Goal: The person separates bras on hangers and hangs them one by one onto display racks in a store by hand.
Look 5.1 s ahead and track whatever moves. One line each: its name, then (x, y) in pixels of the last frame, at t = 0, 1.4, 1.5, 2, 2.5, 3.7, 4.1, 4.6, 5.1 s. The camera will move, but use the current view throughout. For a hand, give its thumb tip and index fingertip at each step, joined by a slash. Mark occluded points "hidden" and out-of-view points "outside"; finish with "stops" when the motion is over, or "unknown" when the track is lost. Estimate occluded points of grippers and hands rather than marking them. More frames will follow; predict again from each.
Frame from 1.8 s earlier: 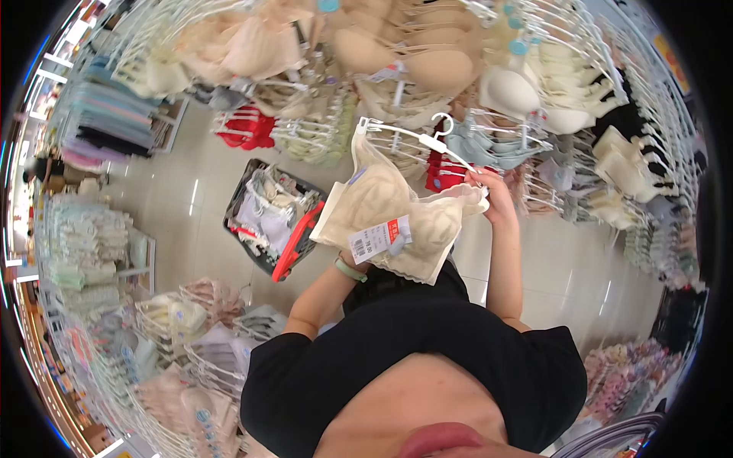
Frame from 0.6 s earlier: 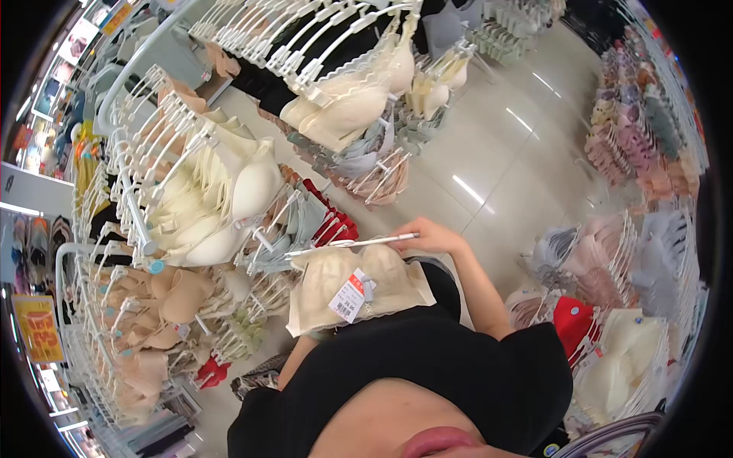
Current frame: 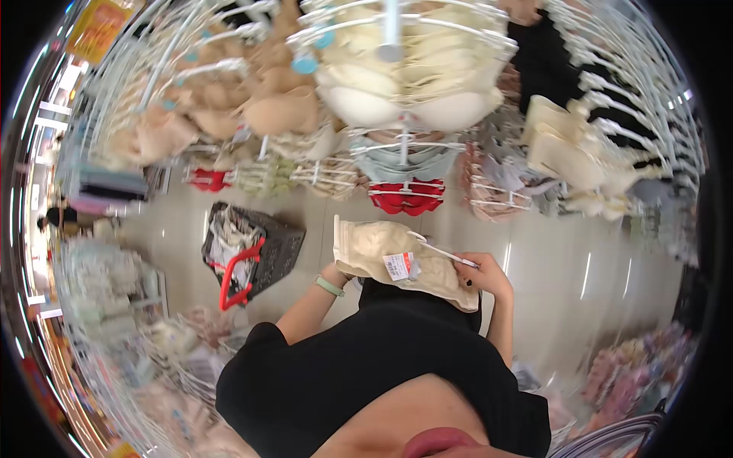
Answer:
cream bra on white hanger: (403, 261) (263, 266) (265, 252) (309, 207) (297, 188) (305, 181) (298, 181) (294, 183) (286, 191)
left hand: (379, 262)/(382, 231) (265, 272)/(266, 267) (263, 267)/(264, 262) (305, 277)/(306, 277) (292, 280)/(293, 281) (268, 263)/(268, 262) (208, 255)/(210, 251) (213, 247)/(215, 248) (231, 236)/(231, 243)
right hand: (459, 264)/(453, 258) (285, 244)/(290, 240) (290, 230)/(295, 229) (324, 199)/(330, 202) (323, 187)/(329, 188) (327, 164)/(333, 162) (323, 162)/(328, 161) (337, 179)/(340, 177) (344, 276)/(349, 277)

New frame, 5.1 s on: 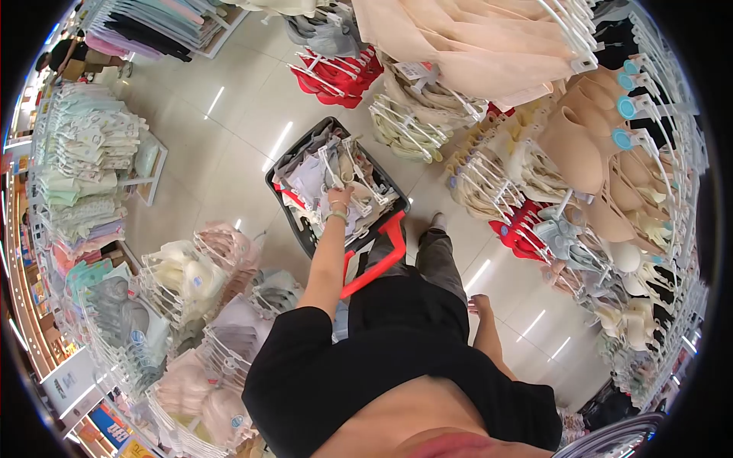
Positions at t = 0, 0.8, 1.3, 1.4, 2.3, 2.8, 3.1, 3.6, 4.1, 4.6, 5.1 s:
cream lace bra on white hanger: hidden (351, 190) (302, 239) (298, 251) (532, 319) (592, 378) (587, 423) (513, 442) (502, 451) (532, 423) (566, 376)
gray-blue lace bra on white hanger: hidden (334, 186) (274, 248) (272, 266) (531, 300) (566, 361) (586, 354) (579, 376) (573, 392) (568, 405) (557, 329)
lavender lace bra on white hanger: (309, 181) (314, 182) (274, 236) (274, 242) (476, 251) (507, 280) (558, 294) hidden hidden hidden (530, 306)
left hand: (351, 186)/(341, 190) (344, 187)/(347, 187) (326, 277)/(330, 276) (338, 297)/(335, 291) (503, 340)/(495, 342) (572, 356)/(577, 361) (569, 375)/(573, 373) (530, 433)/(516, 433) (510, 443)/(502, 443) (526, 429)/(521, 423) (544, 392)/(526, 396)
right hand: (471, 296)/(470, 297) (386, 220)/(384, 215) (311, 287)/(300, 270) (320, 308)/(303, 291) (534, 308)/(529, 306) (576, 411)/(580, 406) outside outside outside (518, 448)/(522, 445) (585, 353)/(585, 347)

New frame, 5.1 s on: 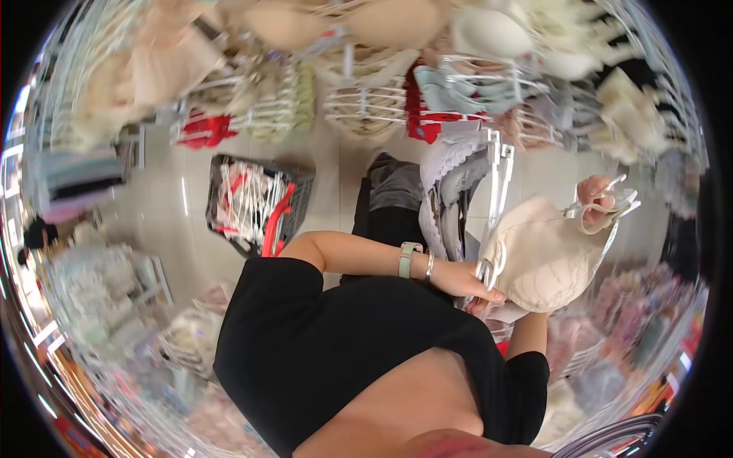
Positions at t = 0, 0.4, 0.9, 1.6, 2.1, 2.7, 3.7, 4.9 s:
cream lace bra on white hanger: (547, 252) (452, 183) (377, 161) (357, 137) (338, 163) (354, 138) (368, 168) (270, 237)
gray-blue lace bra on white hanger: (460, 195) (344, 166) (255, 151) (216, 213) (238, 301) (237, 311) (162, 229) (186, 197)
lavender lace bra on white hanger: (436, 189) (320, 165) (241, 161) (216, 241) (238, 335) (243, 344) hidden hidden
left hand: (504, 296)/(476, 312) (418, 254)/(406, 282) (312, 197)/(316, 219) (249, 217)/(254, 195) (248, 323)/(247, 315) (258, 338)/(255, 333) (205, 215)/(217, 200) (235, 238)/(230, 238)
right hand: (570, 202)/(564, 193) (468, 144)/(454, 136) (432, 104)/(418, 103) (443, 86)/(438, 94) (341, 155)/(354, 153) (356, 132)/(369, 137) (405, 216)/(411, 207) (331, 191)/(353, 203)

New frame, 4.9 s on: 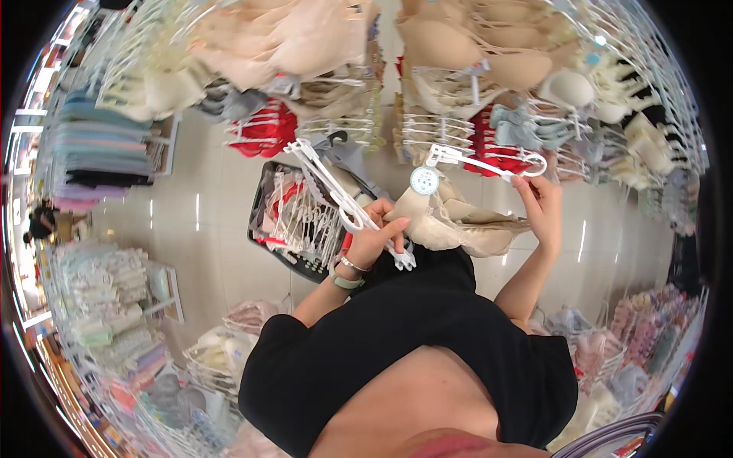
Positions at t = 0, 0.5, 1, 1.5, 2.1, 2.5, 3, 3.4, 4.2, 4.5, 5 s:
cream lace bra on white hanger: (452, 218) (385, 225) (370, 224) (349, 203) (309, 118) (297, 117) (298, 116) (286, 117) (295, 98) (295, 98) hidden
gray-blue lace bra on white hanger: (344, 172) (289, 223) (261, 241) (257, 281) (259, 296) (253, 289) (241, 250) (244, 248) (287, 194) (316, 133) (361, 89)
lavender lace bra on white hanger: hidden hidden hidden hidden hidden hidden hidden hidden (283, 218) (303, 164) (275, 183)
left hand: (407, 220)/(395, 221) (348, 242)/(344, 247) (319, 236)/(319, 231) (299, 267)/(285, 244) (292, 282)/(280, 268) (275, 268)/(264, 257) (273, 227)/(263, 214) (285, 216)/(277, 203) (351, 161)/(353, 147) (401, 142)/(407, 129) (337, 171)/(306, 137)
right hand: (516, 178)/(523, 191) (449, 157)/(460, 162) (434, 138)/(438, 146) (373, 132)/(381, 135) (304, 99)/(315, 97) (302, 94)/(309, 94) (304, 97)/(307, 95) (314, 96)/(308, 87) (356, 170)/(358, 169) (410, 136)/(411, 137) (518, 78)/(511, 78)

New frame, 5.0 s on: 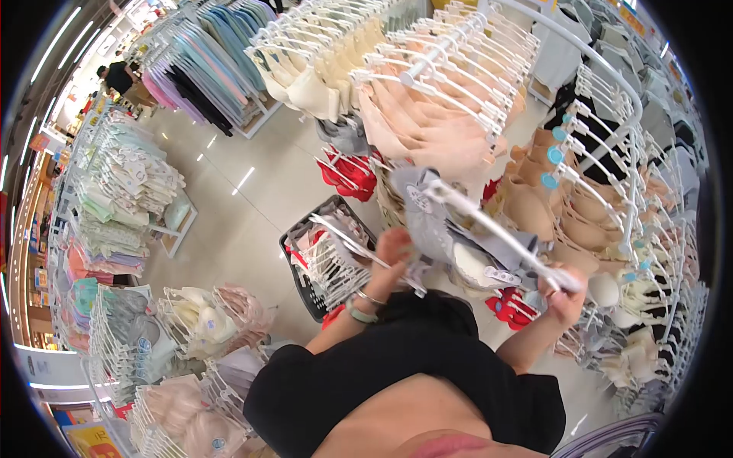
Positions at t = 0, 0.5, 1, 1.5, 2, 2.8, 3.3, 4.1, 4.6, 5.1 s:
gray-blue lace bra on white hanger: (464, 240) (442, 244) (442, 274) (450, 297) (492, 332) (539, 425) (534, 425) (499, 401) (474, 378) (380, 317)
lavender lace bra on white hanger: (357, 246) (365, 250) (360, 277) (385, 280) (443, 312) (537, 409) (529, 415) (458, 409) (422, 390) (288, 381)
left hand: (405, 269)/(400, 230) (393, 304)/(412, 260) (407, 319)/(422, 291) (424, 297)/(433, 283) (461, 337)/(471, 325) (531, 429)/(542, 415) (521, 436)/(533, 422) (480, 429)/(486, 408) (458, 412)/(457, 394) (339, 359)/(330, 345)
right hand: (555, 295)/(552, 290) (559, 263)/(550, 268) (543, 302)/(535, 307) (545, 343)/(535, 351) (566, 388)/(557, 392) outside outside (555, 403)/(551, 403) (546, 363)/(541, 363) (492, 316)/(489, 308)

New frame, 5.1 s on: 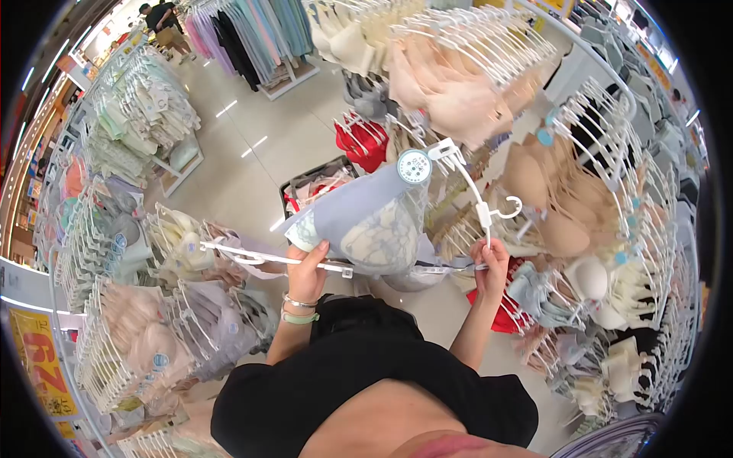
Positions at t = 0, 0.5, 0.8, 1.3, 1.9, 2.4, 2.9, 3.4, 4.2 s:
gray-blue lace bra on white hanger: (372, 229) (324, 162) (338, 134) (349, 99) (351, 97) (358, 98) stops
lavender lace bra on white hanger: (263, 258) (244, 204) (240, 206) (248, 208) (241, 221) (254, 193) (314, 194) (336, 225) (509, 359)
left hand: (325, 243)/(321, 226) (266, 192)/(261, 177) (258, 191)/(254, 180) (264, 197)/(263, 190) (264, 197)/(264, 191) (302, 175)/(282, 163) (311, 201)/(319, 189) (273, 184)/(288, 177) (508, 344)/(531, 365)
right hand: (484, 249)/(482, 242) (391, 137)/(388, 135) (354, 115)/(353, 116) (354, 86)/(355, 87) (358, 91)/(361, 90) (316, 210)/(310, 200) (370, 206)/(372, 206) (398, 243)/(397, 241) (559, 379)/(554, 376)

